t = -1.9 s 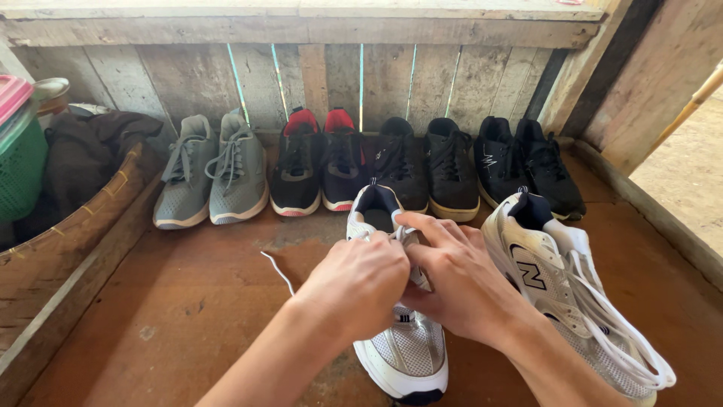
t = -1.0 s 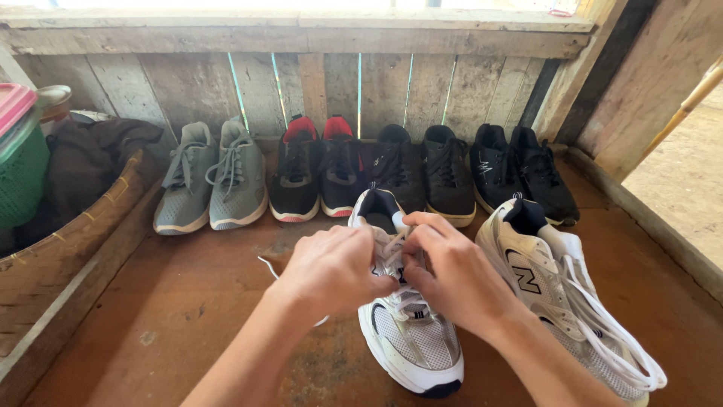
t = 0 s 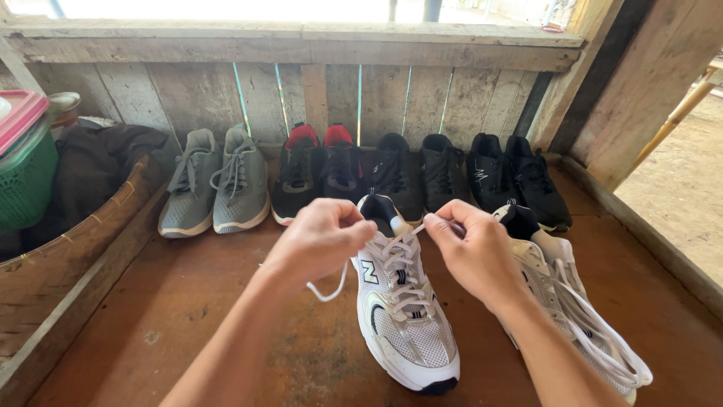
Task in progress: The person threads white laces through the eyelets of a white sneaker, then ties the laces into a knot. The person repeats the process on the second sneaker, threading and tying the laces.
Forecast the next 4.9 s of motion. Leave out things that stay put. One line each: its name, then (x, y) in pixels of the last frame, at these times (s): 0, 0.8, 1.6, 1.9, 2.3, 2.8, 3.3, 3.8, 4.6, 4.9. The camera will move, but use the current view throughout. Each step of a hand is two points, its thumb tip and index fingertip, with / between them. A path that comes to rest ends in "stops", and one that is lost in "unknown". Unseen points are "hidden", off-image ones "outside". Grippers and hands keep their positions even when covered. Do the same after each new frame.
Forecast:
white sneaker: (401, 300) (403, 299) (403, 299) (403, 299) (403, 299) (403, 299) (403, 299) (403, 298) (355, 309) (359, 308)
white shoelace: (398, 249) (399, 236) (423, 226) (432, 203) (431, 201) (398, 250) (398, 244) (395, 245) (376, 250) (378, 252)
left hand: (368, 230)/(360, 239) (406, 205)/(407, 212) (414, 223)/(407, 208) (403, 217)/(397, 218) (396, 212)/(401, 205) (392, 210)/(398, 217) (392, 212)/(399, 214) (390, 207)/(396, 210) (375, 215)/(380, 218) (377, 218)/(381, 225)
right hand: (428, 218)/(432, 228) (414, 222)/(406, 205) (411, 186)/(407, 191) (436, 158)/(422, 175) (503, 140)/(484, 167) (417, 221)/(414, 208) (397, 234)/(411, 223) (392, 225)/(395, 220) (390, 230)/(382, 236) (394, 236)/(387, 239)

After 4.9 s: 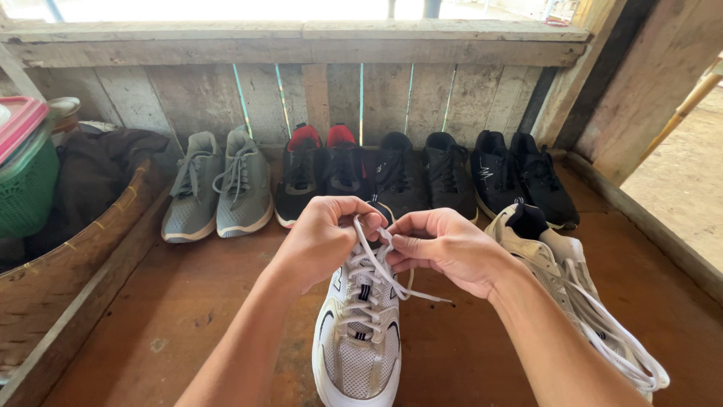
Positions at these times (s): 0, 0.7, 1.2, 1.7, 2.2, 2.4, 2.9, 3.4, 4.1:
white sneaker: (360, 311) (375, 309) stops
white shoelace: (378, 253) (390, 244) (389, 252) (380, 243) (376, 243) (378, 239) (381, 243) (380, 251) (382, 254)
left hand: (377, 220)/(381, 227) (383, 215)/(390, 220) (379, 212)/(385, 214) (367, 214)/(370, 215) (316, 219)/(331, 201) (376, 240)/(368, 226) (376, 244)/(369, 243) (374, 238)/(371, 242) (368, 240)/(358, 237)
right hand: (394, 237)/(388, 241) (420, 199)/(416, 204) (421, 218)/(421, 211) (391, 236)/(400, 234) (390, 238)/(397, 238) (389, 242)/(394, 236) (397, 242)/(398, 236) (387, 240)/(390, 243) (401, 239)/(404, 245)

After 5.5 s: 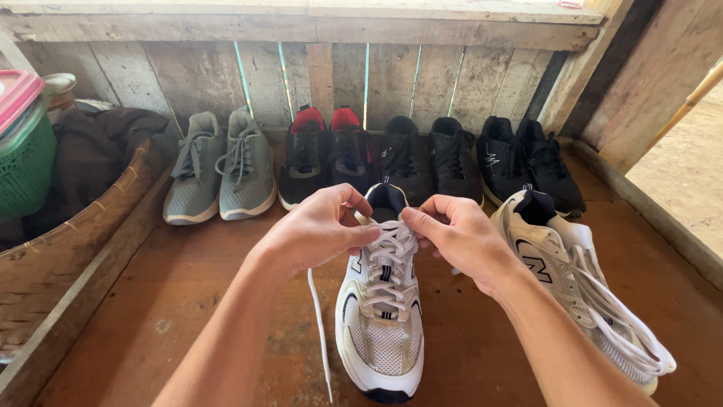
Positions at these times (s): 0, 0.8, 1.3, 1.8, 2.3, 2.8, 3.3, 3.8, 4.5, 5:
white shoelace: (389, 237) (386, 236) (387, 235) (390, 237) (389, 230) (393, 222) (388, 216) (389, 213) (388, 221) (386, 224)
left hand: (379, 234)/(367, 217) (370, 245)/(356, 250) (377, 212)/(380, 223) (378, 216)/(380, 222) (383, 204)/(389, 204) (400, 208)/(395, 207) (391, 182)/(391, 193) (388, 192)/(388, 189) (388, 197)/(379, 202) (391, 206)/(378, 207)
right hand: (405, 215)/(409, 230) (415, 206)/(421, 225) (431, 200)/(437, 221) (431, 187)/(426, 204) (412, 202)/(405, 209) (405, 200)/(397, 205) (398, 201)/(393, 202) (397, 204)/(393, 200) (401, 200)/(399, 201) (395, 226)/(394, 209)

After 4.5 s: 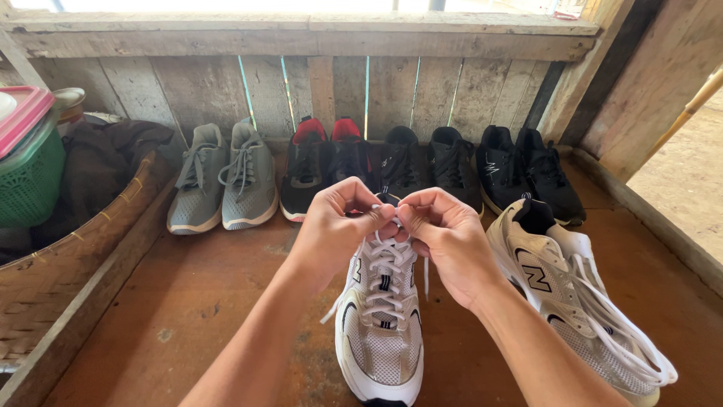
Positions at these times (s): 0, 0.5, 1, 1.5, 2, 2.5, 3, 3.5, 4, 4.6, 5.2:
left hand: (390, 208)/(381, 213) (393, 216)/(380, 218) (392, 226)/(378, 225) (392, 235)/(380, 231) (383, 238)/(372, 231) (372, 246)/(366, 247) (363, 245)/(363, 243) (369, 247)/(355, 260) (353, 254)/(342, 264) (343, 277)/(334, 282) (354, 263)/(337, 276)
right hand: (403, 211)/(401, 212) (396, 236)/(395, 219) (390, 229)/(395, 219) (400, 219)/(394, 214) (412, 212)/(406, 216) (423, 223)/(420, 215) (423, 217)/(422, 222) (436, 216)/(435, 224) (438, 207)/(438, 219) (439, 210)/(439, 219) (439, 203)/(435, 220)

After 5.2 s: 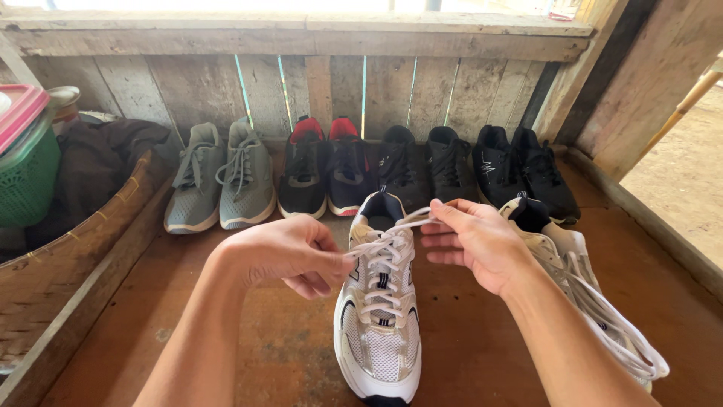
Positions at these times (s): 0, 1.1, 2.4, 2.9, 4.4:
white sneaker: (380, 301) (330, 291) (300, 302) (311, 322) (311, 322)
white sneaker: (567, 294) (567, 294) (478, 304) (418, 306) (422, 315)
white shoelace: (390, 235) (283, 266) stops
white shoelace: (612, 321) (612, 321) (612, 321) (612, 321) (428, 315)
left hand: (351, 262)/(334, 275) (323, 216)/(329, 239) (312, 238)/(299, 231) (375, 213)/(369, 198) (401, 258)/(413, 243)
right hand: (435, 202)/(431, 219) (380, 234)/(359, 247) (483, 239)/(475, 237) (426, 240)/(424, 245) (419, 288)/(413, 275)

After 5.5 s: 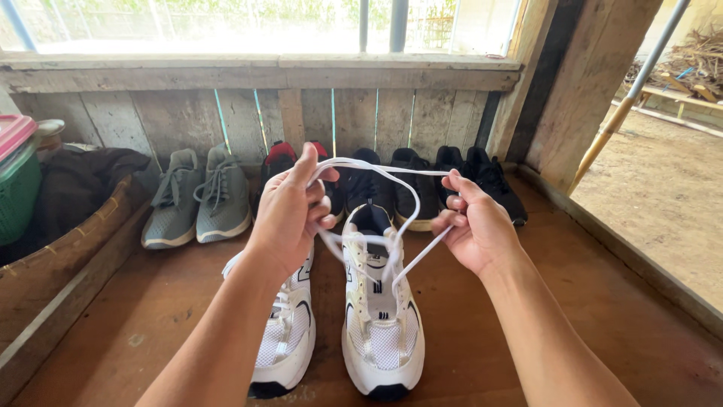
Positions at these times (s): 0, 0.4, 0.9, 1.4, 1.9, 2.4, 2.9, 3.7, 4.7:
white shoelace: (398, 198) (392, 199) (391, 236) (387, 255) (398, 248) (399, 255) (395, 265) (387, 242) (429, 285)
left hand: (308, 149)/(329, 178) (342, 179)/(348, 186) (383, 197)/(386, 199) (375, 198)/(376, 199) (387, 214)/(380, 240) (370, 232)/(373, 232) (381, 233)/(384, 231) (365, 194)/(363, 191) (366, 270)/(371, 243)
right hand: (456, 173)/(449, 183) (475, 168)/(470, 178) (376, 214)/(378, 183) (360, 256)/(362, 225) (408, 200)/(413, 200) (434, 213)/(430, 188) (387, 233)/(379, 222) (404, 199)/(390, 196) (413, 193)/(409, 190)

